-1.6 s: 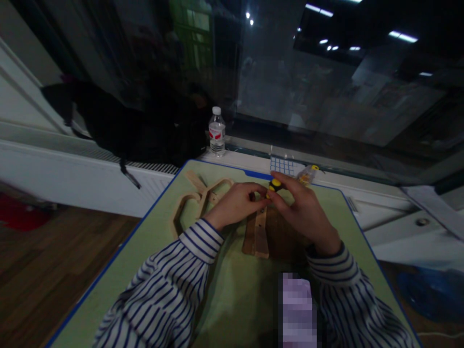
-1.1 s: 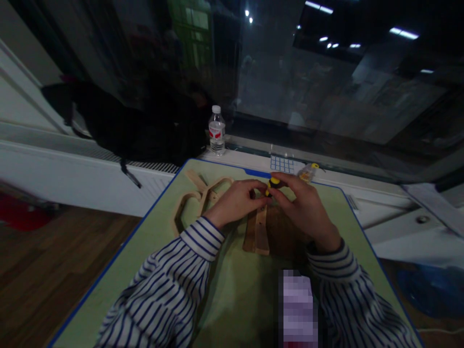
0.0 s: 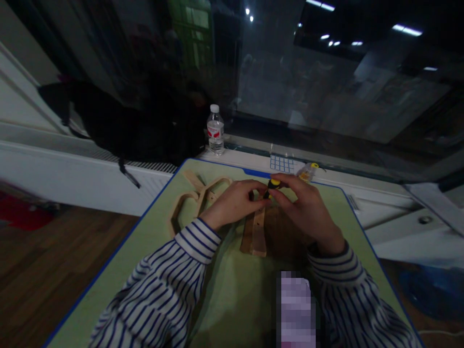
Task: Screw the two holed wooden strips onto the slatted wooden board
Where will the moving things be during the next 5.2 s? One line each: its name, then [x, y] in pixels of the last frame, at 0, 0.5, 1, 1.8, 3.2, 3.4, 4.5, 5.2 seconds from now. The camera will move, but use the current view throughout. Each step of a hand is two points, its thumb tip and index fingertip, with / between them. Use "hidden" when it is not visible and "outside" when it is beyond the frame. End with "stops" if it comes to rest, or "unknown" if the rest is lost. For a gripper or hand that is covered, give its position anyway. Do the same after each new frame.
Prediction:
left hand: [268, 200]/[268, 194] [265, 200]/[268, 198] [265, 201]/[269, 196] [267, 202]/[268, 196] [264, 202]/[267, 198] [268, 202]/[266, 197] [266, 200]/[266, 198] [252, 237]/[244, 243]

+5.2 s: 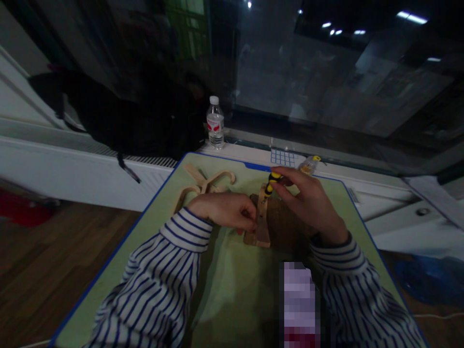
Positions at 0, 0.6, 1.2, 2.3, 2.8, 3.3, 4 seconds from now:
left hand: [254, 229]/[247, 235] [254, 225]/[251, 231] [268, 198]/[266, 194] [269, 194]/[269, 190] stops

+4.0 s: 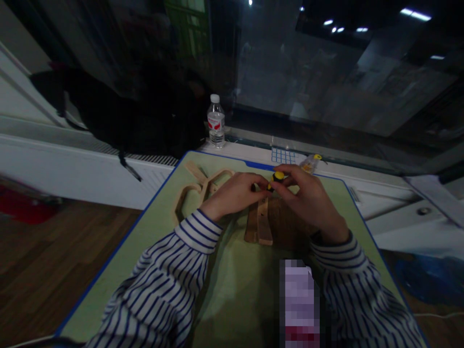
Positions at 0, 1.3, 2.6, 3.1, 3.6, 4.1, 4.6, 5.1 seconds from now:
left hand: [268, 193]/[270, 190] [268, 257]/[270, 228] [267, 253]/[270, 229] stops
right hand: [273, 186]/[273, 170] [274, 188]/[268, 169] [273, 189]/[267, 170] [271, 189]/[269, 171] [273, 188]/[269, 172] [273, 189]/[268, 171] [274, 192]/[269, 179] [271, 190]/[272, 176]

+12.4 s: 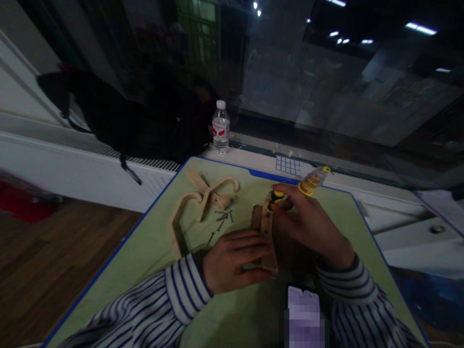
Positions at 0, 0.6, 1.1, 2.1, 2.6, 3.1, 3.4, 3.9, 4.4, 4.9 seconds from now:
left hand: [274, 279]/[277, 253] [273, 279]/[278, 254] [274, 280]/[277, 253] [274, 279]/[278, 253] [265, 261]/[273, 242] [267, 218]/[271, 215] [278, 211]/[272, 208] [261, 206]/[267, 193] [269, 201]/[274, 195] [268, 200]/[271, 205]

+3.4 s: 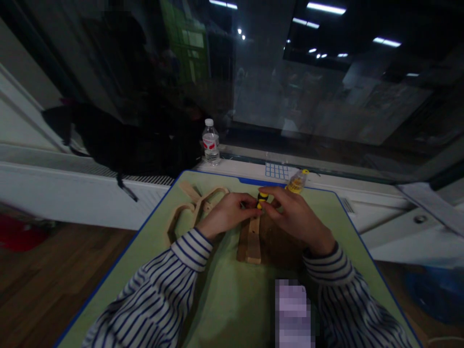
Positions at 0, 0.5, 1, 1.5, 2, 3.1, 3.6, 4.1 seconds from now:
left hand: [263, 212]/[258, 210] [249, 210]/[254, 198] [255, 205]/[261, 199] [255, 204]/[259, 208] [247, 203]/[256, 195] [259, 214]/[258, 213] stops

